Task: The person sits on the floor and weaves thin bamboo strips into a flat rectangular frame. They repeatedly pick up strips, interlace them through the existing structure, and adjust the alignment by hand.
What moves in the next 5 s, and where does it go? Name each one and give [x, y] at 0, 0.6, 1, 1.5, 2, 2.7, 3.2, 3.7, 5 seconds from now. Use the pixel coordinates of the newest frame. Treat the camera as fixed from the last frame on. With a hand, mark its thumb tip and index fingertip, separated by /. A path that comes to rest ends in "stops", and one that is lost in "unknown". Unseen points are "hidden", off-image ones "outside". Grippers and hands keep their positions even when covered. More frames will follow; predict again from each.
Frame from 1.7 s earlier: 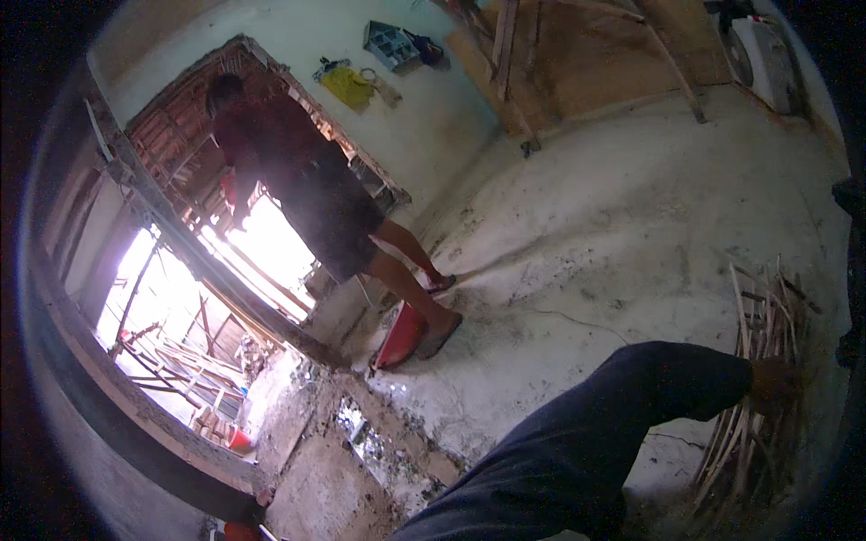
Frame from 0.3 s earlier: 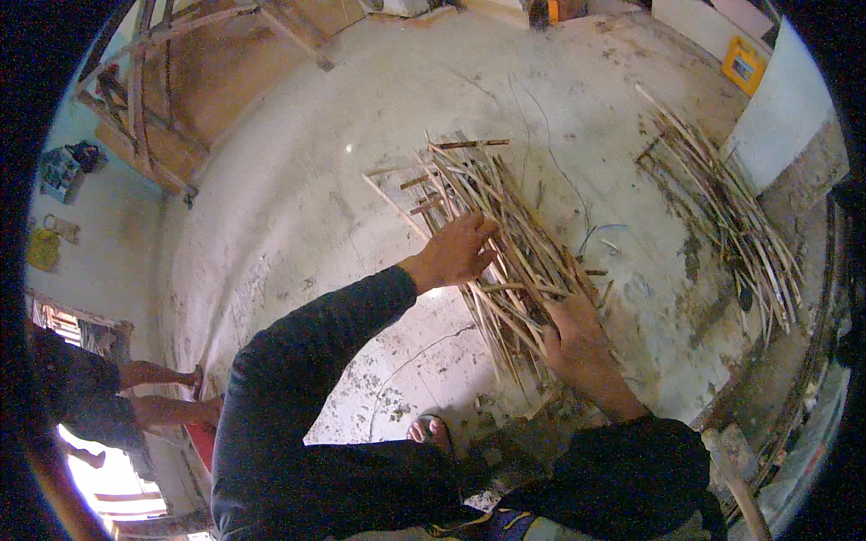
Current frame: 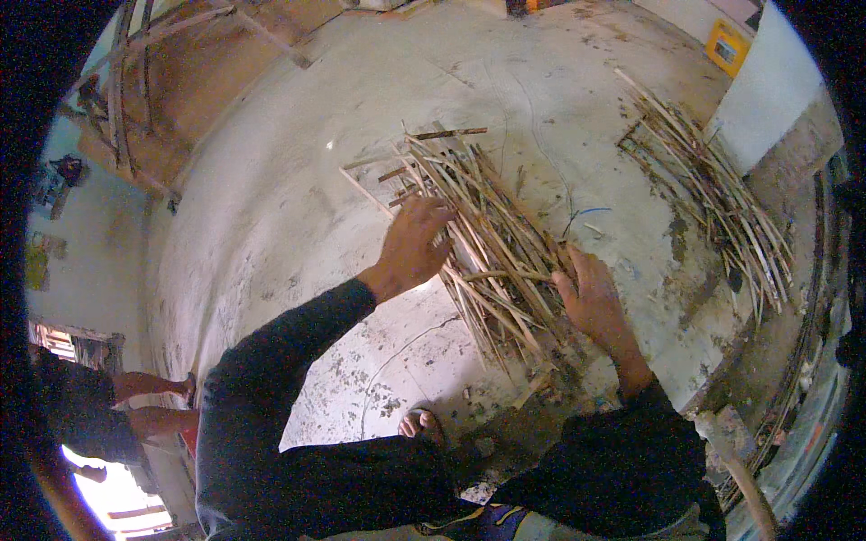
left hand: [445, 238]/[445, 212] [418, 224]/[421, 234] [429, 203]/[435, 212] [454, 216]/[463, 229] [454, 231]/[436, 223] [485, 245]/[497, 234] [509, 252]/[518, 236] [524, 250]/[529, 237] [489, 259]/[501, 244]
right hand: [554, 280]/[566, 252] [552, 288]/[564, 258] [557, 286]/[567, 264] [543, 301]/[562, 262] [561, 318]/[569, 276] [753, 370]/[743, 286] [748, 511]/[789, 415] unknown

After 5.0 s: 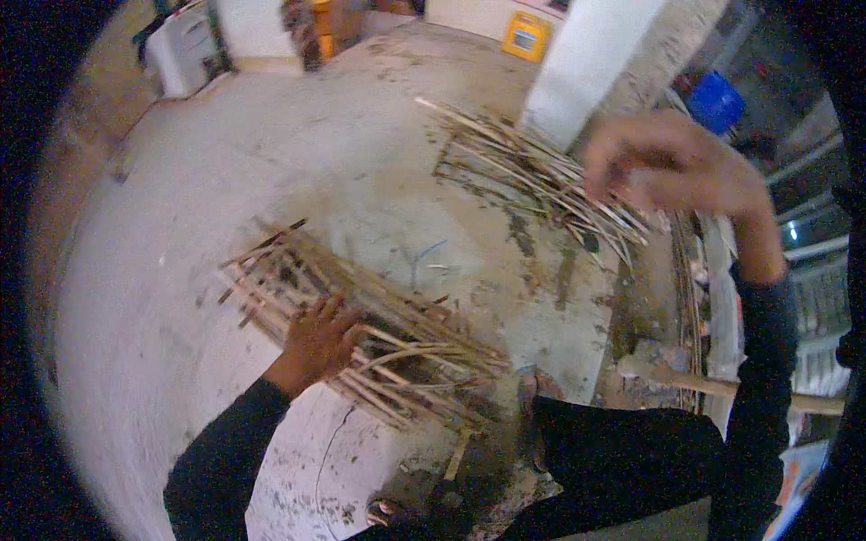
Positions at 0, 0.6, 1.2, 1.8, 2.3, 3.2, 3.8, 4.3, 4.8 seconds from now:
joined bamboo strips with crosspieces: hidden [558, 167] [554, 178] [563, 179] [345, 235] [332, 302] [351, 312] hidden hidden
left hand: [352, 341]/[357, 321] [342, 344]/[343, 325] [342, 343]/[344, 323] [357, 340]/[358, 315] [352, 357]/[350, 324] [327, 382]/[328, 347] [328, 315]/[324, 266] [318, 340]/[306, 280] [319, 342]/[303, 282]
right hand: [625, 230]/[602, 210] [591, 199]/[596, 174] [584, 194]/[588, 186] [610, 190]/[613, 174] [429, 245]/[445, 231] [353, 305]/[365, 283] [368, 318]/[372, 310] [519, 173]/[520, 165] [558, 192]/[569, 176]

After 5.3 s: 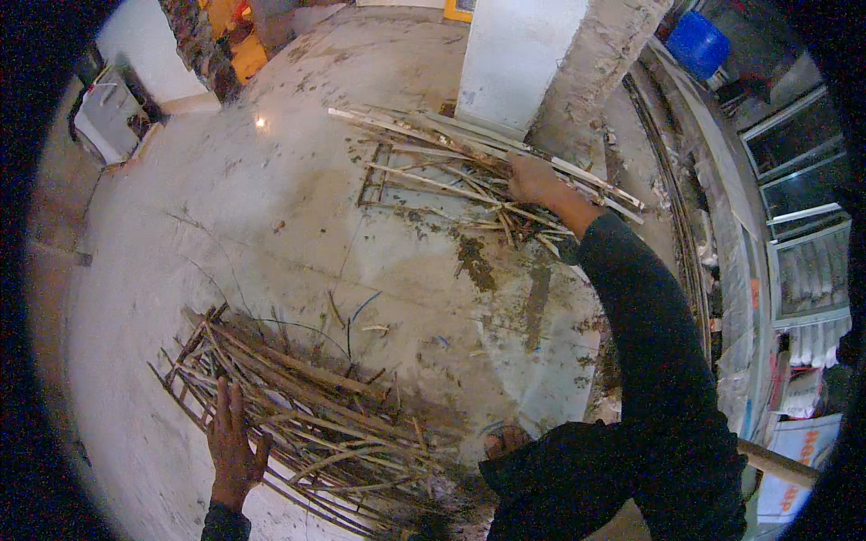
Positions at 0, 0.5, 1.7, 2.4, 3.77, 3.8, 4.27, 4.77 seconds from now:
long narrow bamboo frame: [521, 165] [546, 140] [523, 156] [511, 174] [590, 152] [571, 161] [263, 435] [287, 447]
left hand: [264, 438]/[232, 388] [260, 440]/[230, 386] [266, 435]/[233, 387] [265, 437]/[233, 387] [270, 426]/[245, 385] [269, 424]/[246, 387] [256, 446]/[248, 431] [253, 498]/[243, 483]
right hand: [507, 182]/[509, 164] [571, 157]/[576, 149] [551, 172]/[554, 160] [535, 201]/[550, 177] [610, 138]/[613, 147] [607, 144]/[609, 156] [282, 410]/[322, 419] [300, 425]/[331, 437]

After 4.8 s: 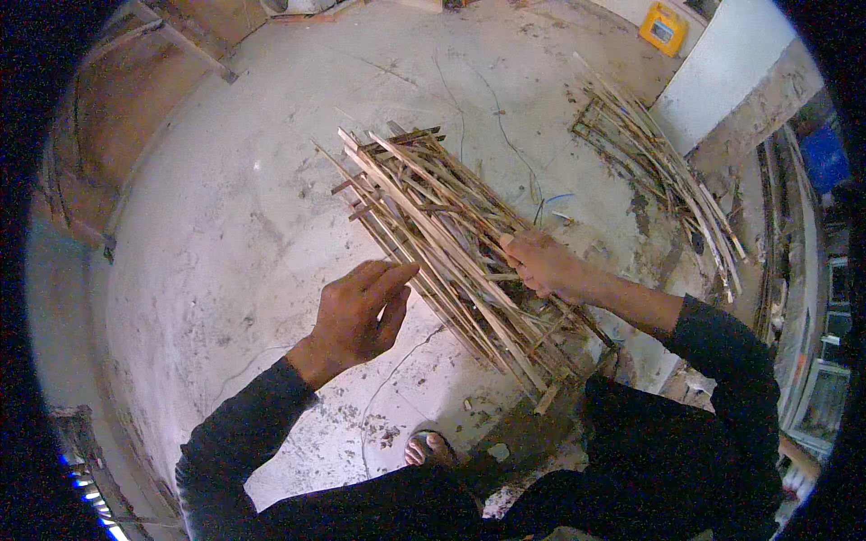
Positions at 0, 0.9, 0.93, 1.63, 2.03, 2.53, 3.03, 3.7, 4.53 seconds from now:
pair of pale joined bamboo slats: hidden [686, 169] [686, 169] [684, 168] [661, 158] [511, 192] [461, 234] [493, 256] [500, 238]
left hand: [402, 293]/[421, 262] [447, 258]/[459, 214] [445, 258]/[458, 215] [434, 266]/[434, 224] [442, 267]/[457, 222] [459, 257]/[472, 213] [459, 214]/[466, 179] [468, 212]/[480, 178] [451, 209]/[463, 164]
right hand: [499, 242]/[514, 270] [605, 196]/[611, 195] [623, 190]/[632, 186] [688, 205]/[698, 190] [686, 233]/[703, 199] [546, 255]/[571, 221] [494, 301]/[524, 237] [532, 299]/[531, 262] [553, 243]/[545, 225]

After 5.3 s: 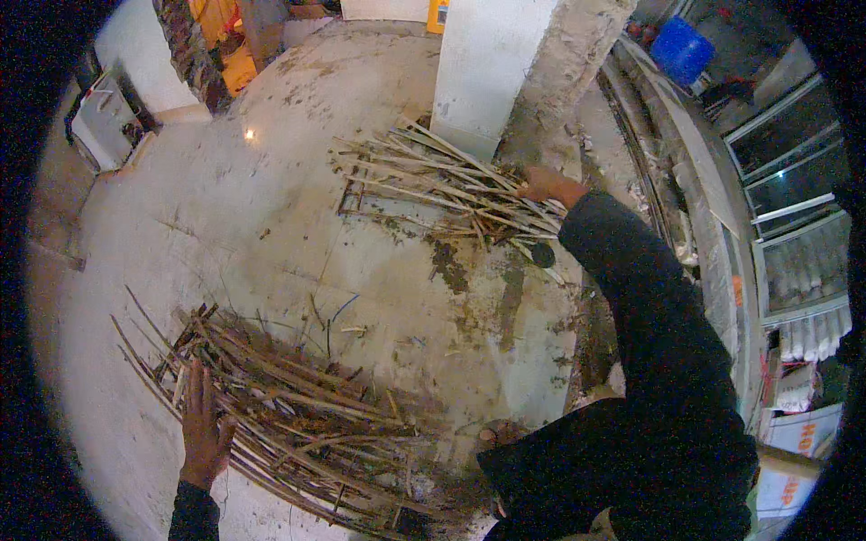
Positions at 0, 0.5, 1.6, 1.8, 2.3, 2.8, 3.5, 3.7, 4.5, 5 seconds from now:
bunch of broad pale bamboo slats: [487, 169] [486, 168] [499, 155] [475, 148] [189, 409] [190, 437] [212, 430] [213, 433] [233, 430] [236, 433]
left hand: [234, 416]/[206, 368] [231, 417]/[202, 372] [236, 411]/[212, 367] [239, 409]/[214, 366] [244, 395]/[218, 355] [237, 431]/[221, 397] [206, 419]/[182, 393] [204, 413]/[185, 388] [194, 412]/[182, 383] [230, 401]/[206, 363]
right hand: [516, 196]/[524, 175] [497, 205]/[507, 172] [518, 166]/[528, 162] [520, 169]/[527, 170] [285, 359]/[314, 351] [247, 397]/[256, 400] [259, 428]/[279, 395] [250, 432]/[282, 402] [265, 406]/[271, 391] [251, 397]/[263, 384]

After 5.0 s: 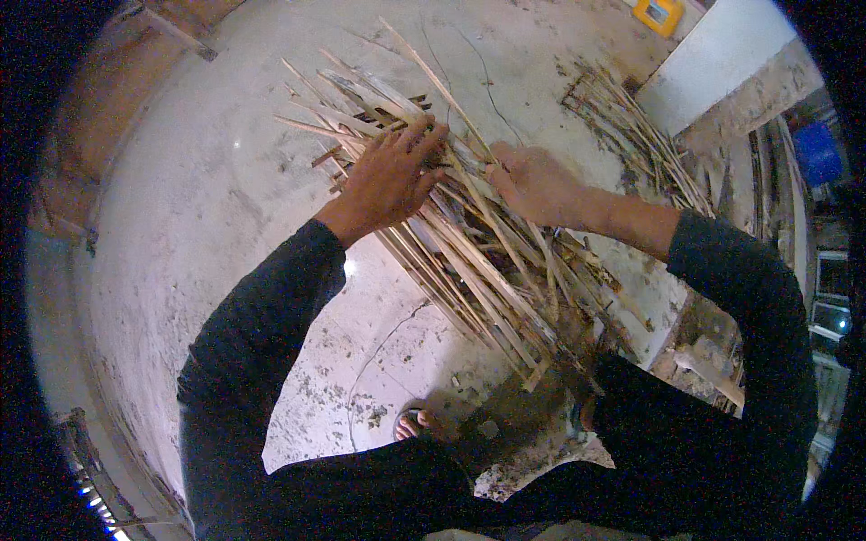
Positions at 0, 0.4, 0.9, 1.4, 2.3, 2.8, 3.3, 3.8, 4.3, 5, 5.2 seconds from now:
bunch of broad pale bamboo slats: [467, 189] [462, 188] [458, 176] [484, 212] stops
tangled bunch of thin bamboo strips: [639, 135] [639, 135] [639, 135] [639, 135] [639, 135] [714, 104] [713, 91] [713, 94] [707, 59] [691, 32] [652, 36]
left hand: [440, 173]/[443, 125] [430, 161]/[433, 108] [421, 139]/[410, 84] [475, 187]/[488, 147] [465, 202]/[463, 181] [451, 208]/[450, 182] [458, 204]/[459, 179] [453, 206]/[458, 180] [461, 211]/[476, 174] [479, 200]/[489, 170] [483, 198]/[487, 176]
right hand: [489, 172]/[498, 171] [490, 184]/[493, 175] [480, 191]/[480, 178] [483, 189]/[492, 159] [652, 178]/[655, 141] [642, 162]/[650, 137] [641, 153]/[649, 134] [646, 145]/[654, 144] [668, 151]/[675, 164] [688, 107]/[691, 127] [675, 91]/[682, 117]

